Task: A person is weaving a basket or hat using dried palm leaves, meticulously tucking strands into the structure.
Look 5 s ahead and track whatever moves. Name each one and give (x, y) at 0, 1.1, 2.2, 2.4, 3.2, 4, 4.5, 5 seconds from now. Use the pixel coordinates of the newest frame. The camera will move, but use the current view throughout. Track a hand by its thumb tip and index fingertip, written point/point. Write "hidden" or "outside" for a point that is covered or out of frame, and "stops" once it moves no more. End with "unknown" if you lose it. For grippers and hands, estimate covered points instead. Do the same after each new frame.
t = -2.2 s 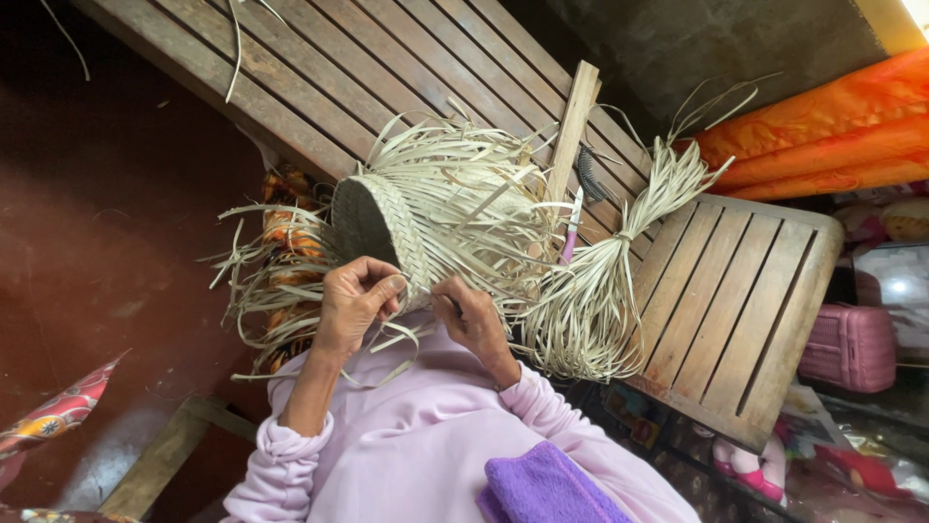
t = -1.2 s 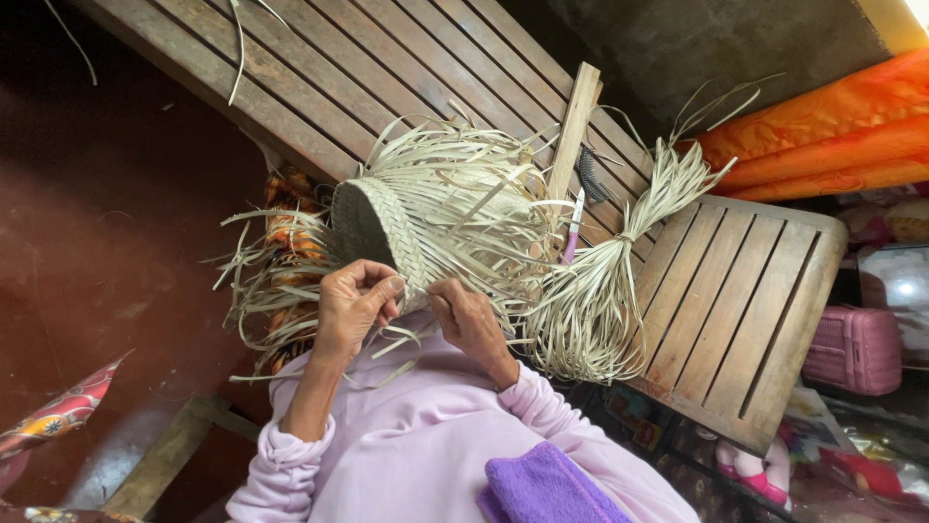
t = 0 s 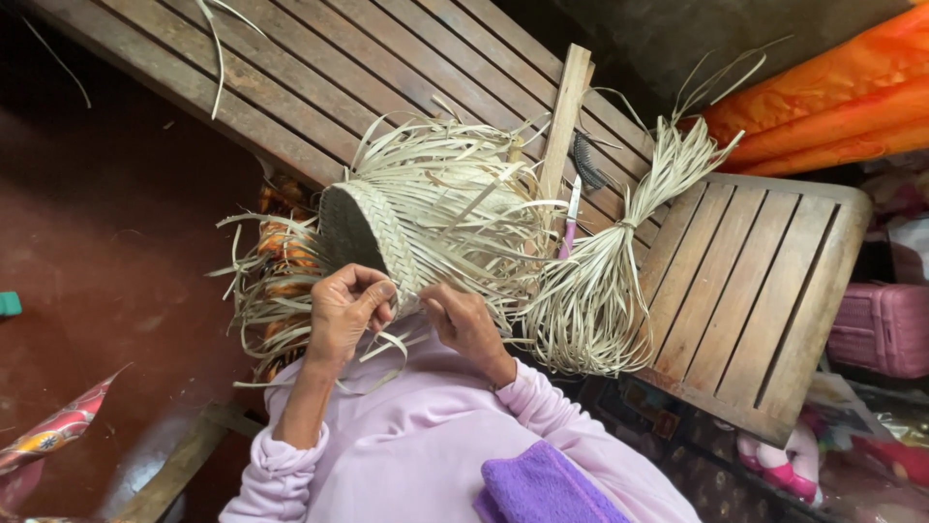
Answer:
left hand: (394, 281)/(390, 281) (396, 281)/(392, 279) (398, 283)/(390, 281) (395, 285)/(390, 280) (396, 285)/(390, 281) (402, 290)/(380, 269) (405, 299)/(393, 304) (397, 293)/(378, 304)
right hand: (426, 302)/(416, 299) (427, 296)/(420, 292) (427, 299)/(418, 295) (426, 298)/(419, 294) (424, 299)/(417, 297) (419, 304)/(414, 299) (431, 314)/(410, 304) (445, 323)/(414, 302)

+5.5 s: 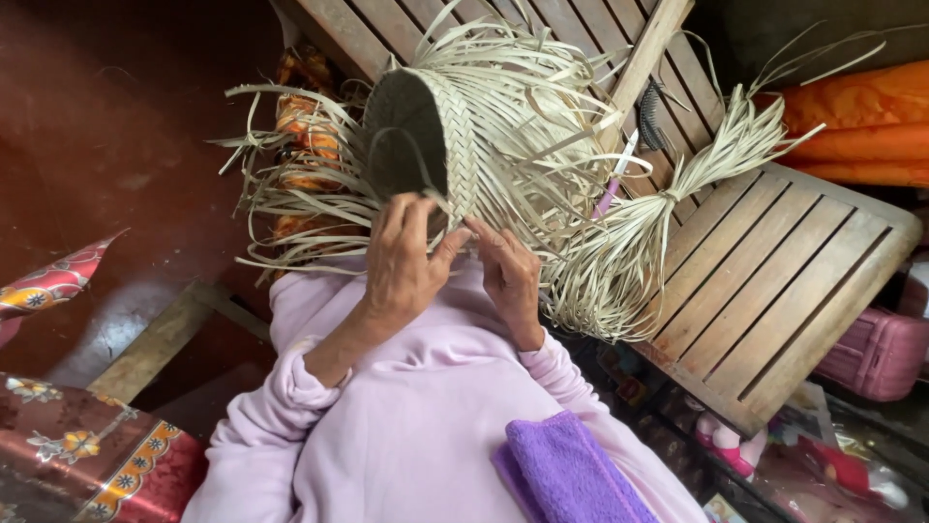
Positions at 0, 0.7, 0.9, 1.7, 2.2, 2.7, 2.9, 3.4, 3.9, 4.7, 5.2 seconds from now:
woven palm-leaf basket: (464, 145) (462, 144) (460, 144) (455, 139) (457, 139) (453, 147) (454, 145) (450, 135) (449, 137) (442, 140) (440, 145)
small metal weaving tool: hidden hidden hidden hidden hidden (473, 236) (472, 233) (469, 217) (459, 217) stops
left hand: (469, 233)/(437, 207) (448, 214)/(446, 231) (443, 208)/(443, 225) (430, 192)/(428, 213) (443, 196)/(440, 211) (456, 213)/(436, 189) (451, 210)/(423, 209) (416, 182)/(401, 190) (397, 178)/(388, 186) (445, 200)/(422, 181) (447, 200)/(427, 189)
right hand: (486, 242)/(467, 218) (486, 261)/(463, 229) (495, 271)/(470, 238) (517, 284)/(502, 262) (592, 292)/(582, 276) (460, 234)/(468, 230) (457, 233)/(466, 234) (456, 214)/(461, 212) (444, 214)/(448, 211) (438, 218)/(441, 210) (439, 225)/(444, 222)

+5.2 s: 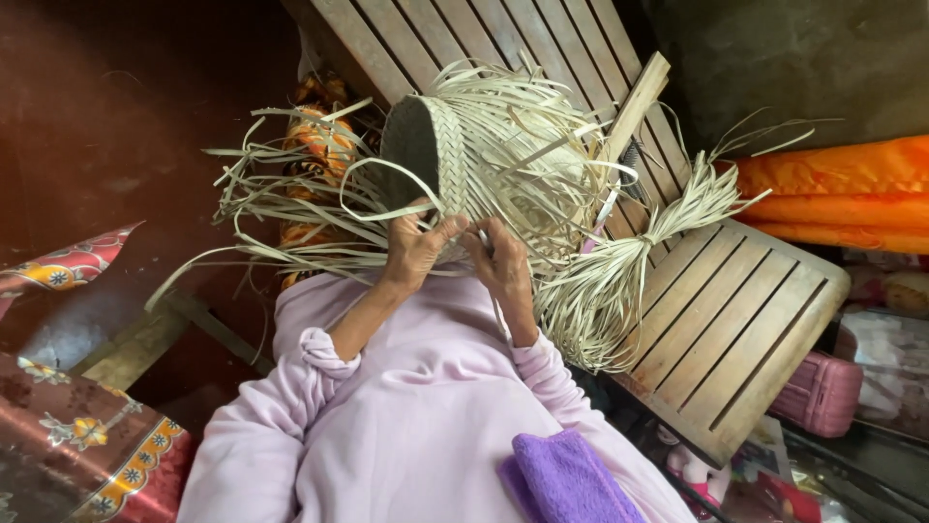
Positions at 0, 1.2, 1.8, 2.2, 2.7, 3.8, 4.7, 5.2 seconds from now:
left hand: (471, 218)/(452, 207) (463, 205)/(446, 215) (461, 205)/(445, 216) (458, 204)/(444, 214) (467, 221)/(458, 220) (444, 197)/(439, 218) (436, 195)/(428, 217) (394, 161)/(402, 161)
right hand: (463, 239)/(468, 237) (502, 254)/(497, 247) (470, 255)/(474, 253) (494, 281)/(500, 286) (540, 275)/(531, 286) (496, 276)/(483, 252) (485, 259)/(469, 244) (479, 254)/(469, 242)

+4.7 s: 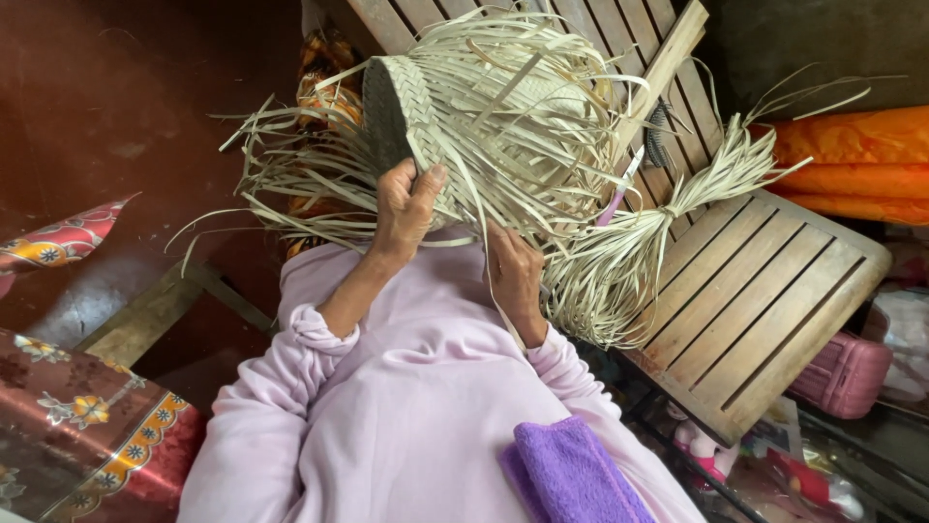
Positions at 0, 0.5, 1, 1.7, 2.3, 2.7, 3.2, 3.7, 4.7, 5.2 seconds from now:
small metal weaving tool: hidden hidden hidden hidden (498, 235) (488, 227) (477, 218) (466, 209) stops
left hand: (441, 168)/(432, 191) (393, 132)/(402, 131) (420, 131)/(431, 147) (443, 167)/(417, 187) (458, 216)/(456, 219) (480, 221)/(471, 225) (474, 227)/(470, 227) (446, 186)/(439, 187) (433, 189)/(431, 189) (437, 184)/(434, 181)
right hand: (492, 237)/(476, 221) (486, 232)/(476, 220) (480, 232)/(473, 221) (480, 232)/(473, 220) (518, 211)/(482, 216) (497, 215)/(478, 226) (495, 216)/(477, 228) (480, 224)/(479, 211) (470, 224)/(469, 218) (467, 225)/(467, 219)

